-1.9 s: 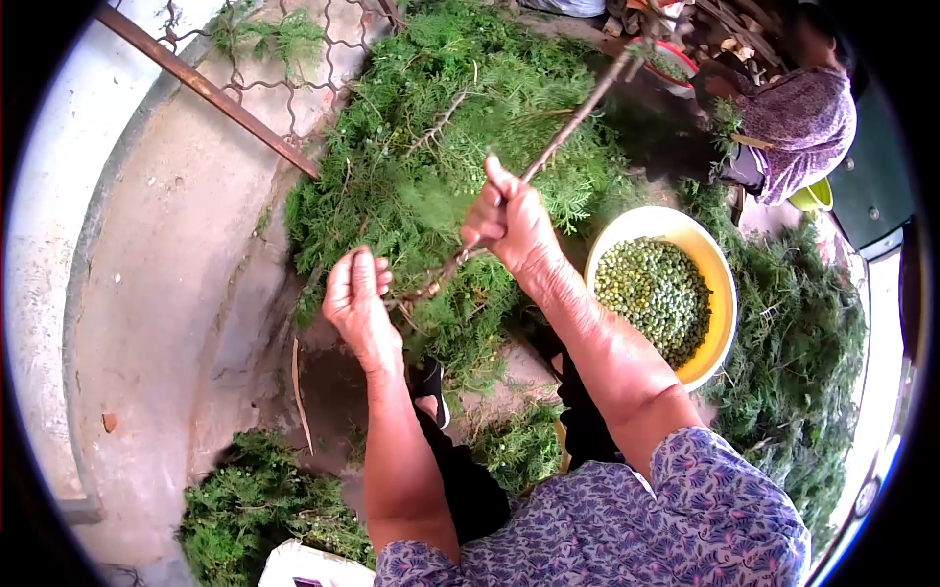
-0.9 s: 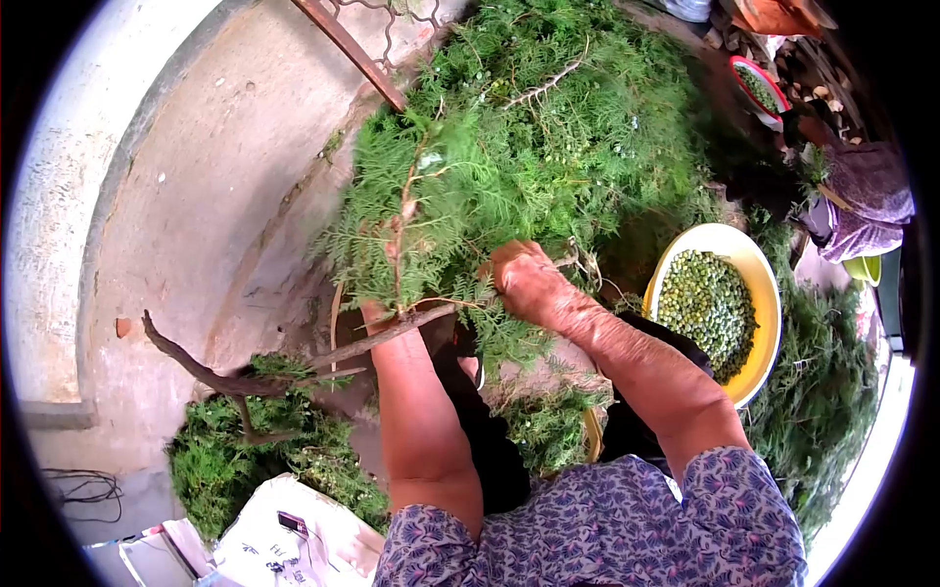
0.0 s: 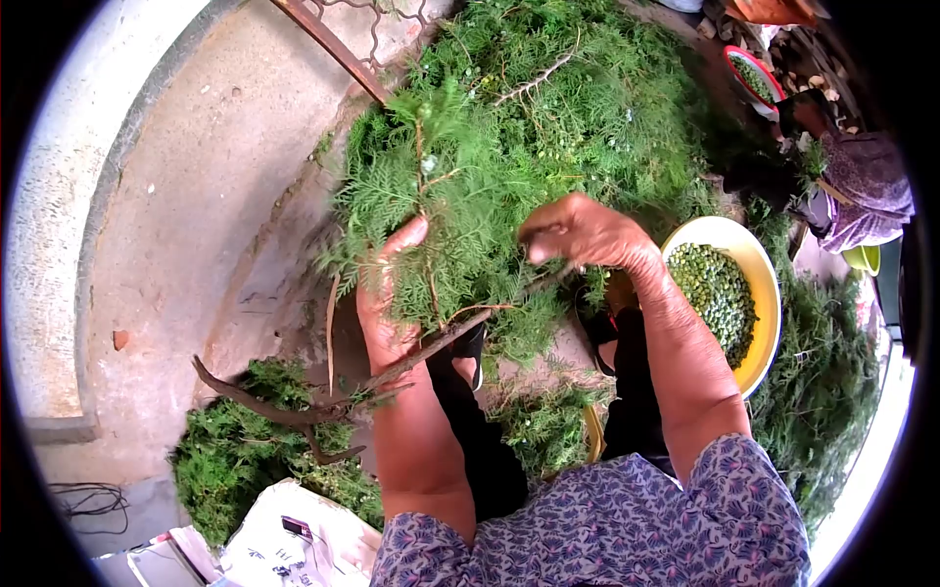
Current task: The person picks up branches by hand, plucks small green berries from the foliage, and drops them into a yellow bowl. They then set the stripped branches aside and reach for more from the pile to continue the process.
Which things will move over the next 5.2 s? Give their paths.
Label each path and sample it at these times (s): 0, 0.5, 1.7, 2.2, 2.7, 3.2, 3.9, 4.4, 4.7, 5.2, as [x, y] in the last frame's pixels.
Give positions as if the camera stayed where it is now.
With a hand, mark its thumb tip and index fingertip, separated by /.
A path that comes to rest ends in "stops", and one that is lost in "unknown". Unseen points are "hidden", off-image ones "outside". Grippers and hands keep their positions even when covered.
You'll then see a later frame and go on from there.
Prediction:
forked cypress branch with green foliage: [435, 301] [492, 292] [503, 292] [503, 295] [507, 299] [510, 296] [509, 295] [507, 299] [508, 300] [497, 296]
left hand: [407, 230]/[424, 209] [487, 239]/[492, 227] [500, 217]/[506, 224] [492, 223]/[506, 232] [501, 228]/[513, 244] [507, 226]/[505, 220] [495, 215]/[513, 213] [503, 221]/[512, 216] [507, 224]/[497, 220] [468, 214]/[492, 203]
right hand: [533, 259]/[515, 230] [513, 192]/[517, 189] [527, 193]/[527, 183] [593, 151]/[594, 141] [625, 118]/[618, 116] [559, 167]/[549, 153] [614, 126]/[605, 123] [523, 212]/[511, 186] [520, 208]/[516, 190] [591, 142]/[579, 143]

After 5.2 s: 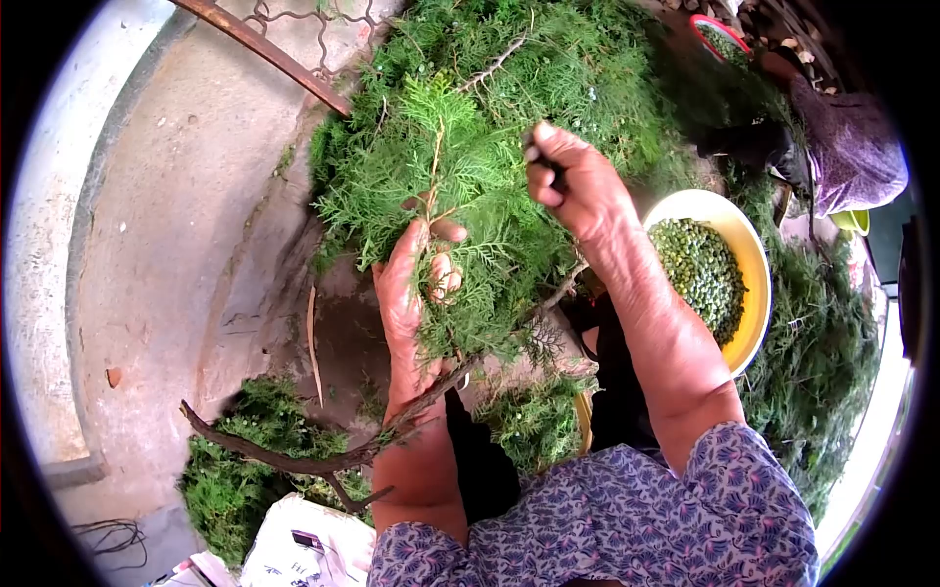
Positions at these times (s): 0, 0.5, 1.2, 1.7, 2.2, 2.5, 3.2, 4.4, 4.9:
forked cypress branch with green foliage: [448, 305] [451, 310] [464, 310] [455, 317] [454, 309] [452, 307] [457, 304] [429, 327] [424, 342]
handful of small green berries: hidden hidden hidden hidden hidden [528, 195] hidden [615, 165] hidden
left hand: [408, 225]/[434, 208] [425, 230]/[450, 223] [433, 227]/[461, 242] [421, 234]/[448, 259] [435, 225]/[457, 227] [422, 233]/[449, 221] [447, 231]/[446, 226] [371, 237]/[381, 238] [331, 268]/[342, 268]
right hand: [535, 129]/[523, 133] [471, 194]/[459, 182] [494, 183]/[483, 180] [467, 228]/[454, 219] [491, 170]/[489, 165] [514, 154]/[507, 151] [473, 212]/[445, 199] [612, 143]/[602, 139] [757, 252]/[756, 243]

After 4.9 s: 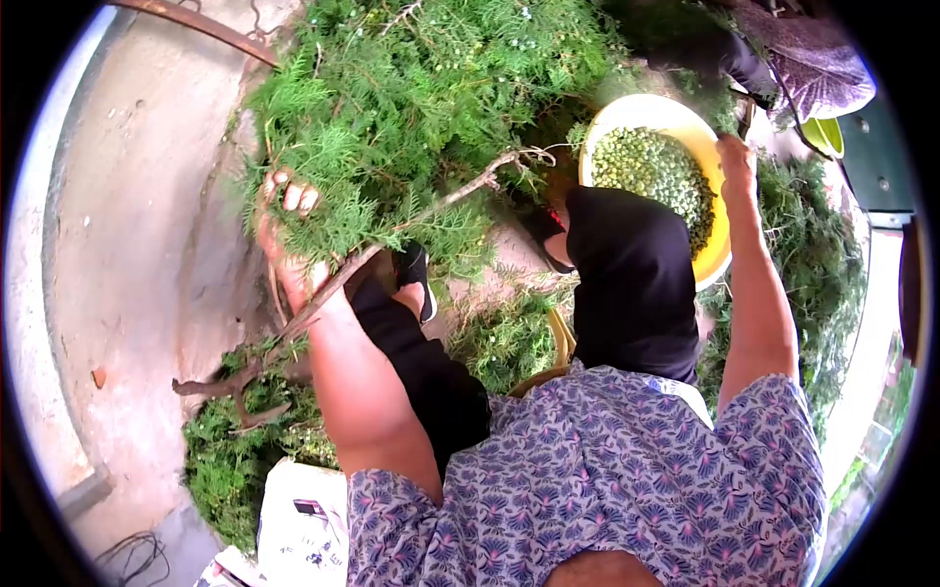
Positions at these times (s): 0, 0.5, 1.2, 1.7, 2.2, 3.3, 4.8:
forked cypress branch with green foliage: [360, 242] [380, 309] [422, 369] [418, 391] [454, 346] [488, 351] [525, 382]
left hand: [262, 182]/[272, 180] [267, 258]/[274, 258] [338, 371]/[347, 339] [485, 449]/[493, 434] [473, 356]/[444, 340] [513, 306]/[496, 280] [525, 337]/[526, 318]
right hand: [715, 142]/[713, 135] [540, 221]/[530, 222] [518, 189]/[515, 191] [469, 260]/[473, 261] [446, 370]/[416, 375] [531, 315]/[520, 317] [565, 288]/[556, 283]

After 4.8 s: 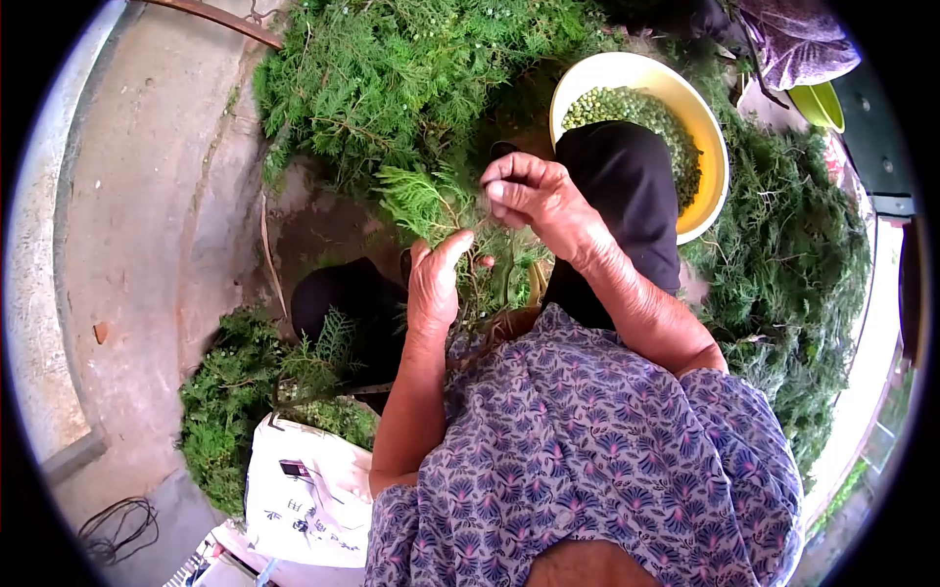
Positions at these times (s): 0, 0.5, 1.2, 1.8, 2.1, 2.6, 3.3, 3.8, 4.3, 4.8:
forked cypress branch with green foliage: [467, 293] [469, 295] [470, 287] [481, 292] [464, 293] [469, 292] [468, 285] [463, 289] [468, 286] [437, 302]
left hand: [464, 245]/[467, 229] [460, 263]/[472, 239] [459, 239]/[464, 227] [464, 219]/[469, 219] [424, 211]/[429, 232] [419, 205]/[419, 236] [462, 218]/[456, 213] [426, 220]/[435, 224] [449, 214]/[444, 209] [354, 227]/[372, 227]
right hand: [493, 186]/[486, 184] [473, 235]/[469, 226] [488, 210]/[477, 205] [489, 217]/[480, 194] [532, 153]/[528, 144] [491, 232]/[492, 201] [526, 132]/[524, 151] [469, 202]/[466, 207] [543, 147]/[540, 131] [652, 111]/[650, 87]

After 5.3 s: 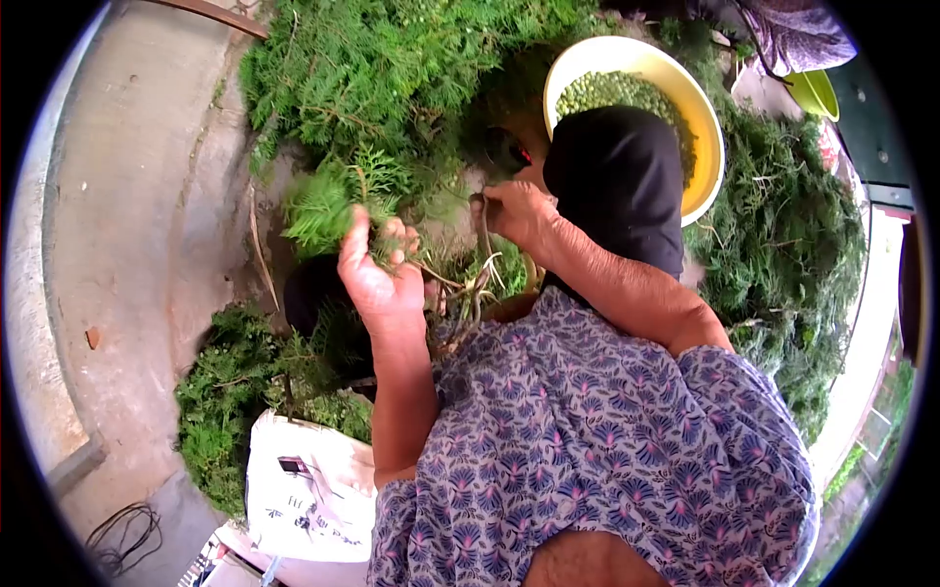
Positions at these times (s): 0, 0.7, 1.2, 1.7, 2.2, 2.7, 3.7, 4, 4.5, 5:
forked cypress branch with green foliage: [433, 279] [402, 219] [405, 226] [421, 261] [422, 279] [411, 288] [310, 349] [269, 195] [419, 38] [419, 90]
left hand: [348, 212]/[368, 213] [363, 187]/[362, 184] [362, 187]/[364, 181] [393, 242]/[375, 223] [363, 381]/[319, 355] [369, 361]/[368, 339] [368, 382]/[356, 368] [373, 296]/[360, 265] [326, 231]/[307, 210] [293, 62]/[265, 74]
right hand: [485, 180]/[483, 189] [438, 225]/[422, 213] [443, 246]/[437, 246] [453, 225]/[459, 249] [453, 225]/[453, 233] [449, 245]/[431, 222] [434, 380]/[406, 342] [407, 282]/[386, 253] [540, 106]/[518, 92] [524, 163]/[504, 151]

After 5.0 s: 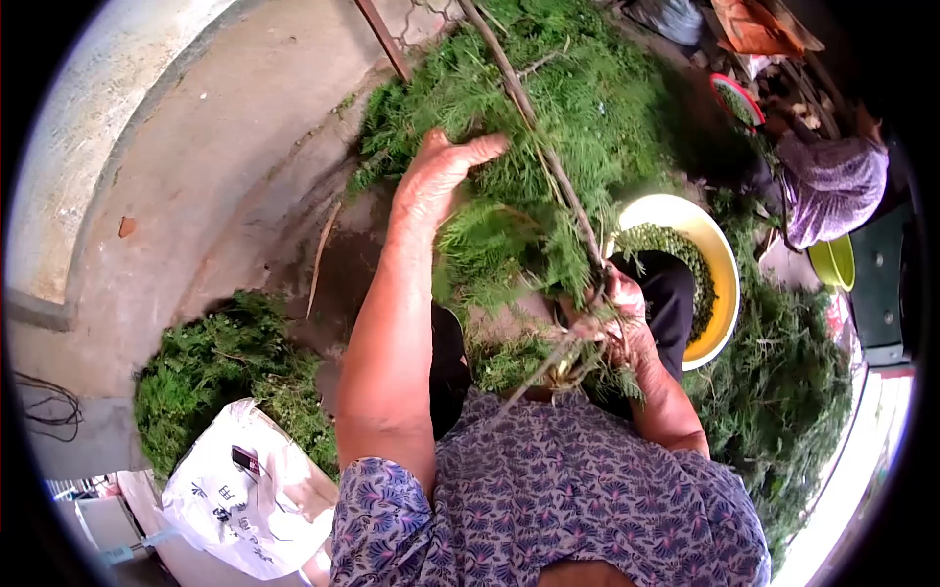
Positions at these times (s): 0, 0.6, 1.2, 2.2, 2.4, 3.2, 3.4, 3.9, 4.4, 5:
forked cypress branch with green foliage: [551, 198] [587, 197] [807, 338] hidden hidden hidden hidden hidden hidden hidden
small cypress sprig with berries: hidden hidden hidden hidden hidden hidden hidden [434, 176] [375, 218] [376, 202]
left hand: [499, 138]/[445, 123] [496, 260]/[503, 257] [503, 267]/[510, 265] [456, 185]/[462, 185] [422, 171]/[429, 172] [356, 163]/[365, 157] [341, 171]/[350, 165] [427, 186]/[422, 187] [359, 169]/[358, 166] [355, 165]/[355, 166]
right hand: [602, 276]/[589, 264] [612, 220]/[618, 235] [829, 363]/[823, 368] [811, 440]/[814, 443] [769, 284]/[770, 276] [485, 278]/[492, 275] [487, 272]/[494, 271] [438, 214]/[434, 199] [460, 284]/[461, 289] [495, 377]/[488, 372]

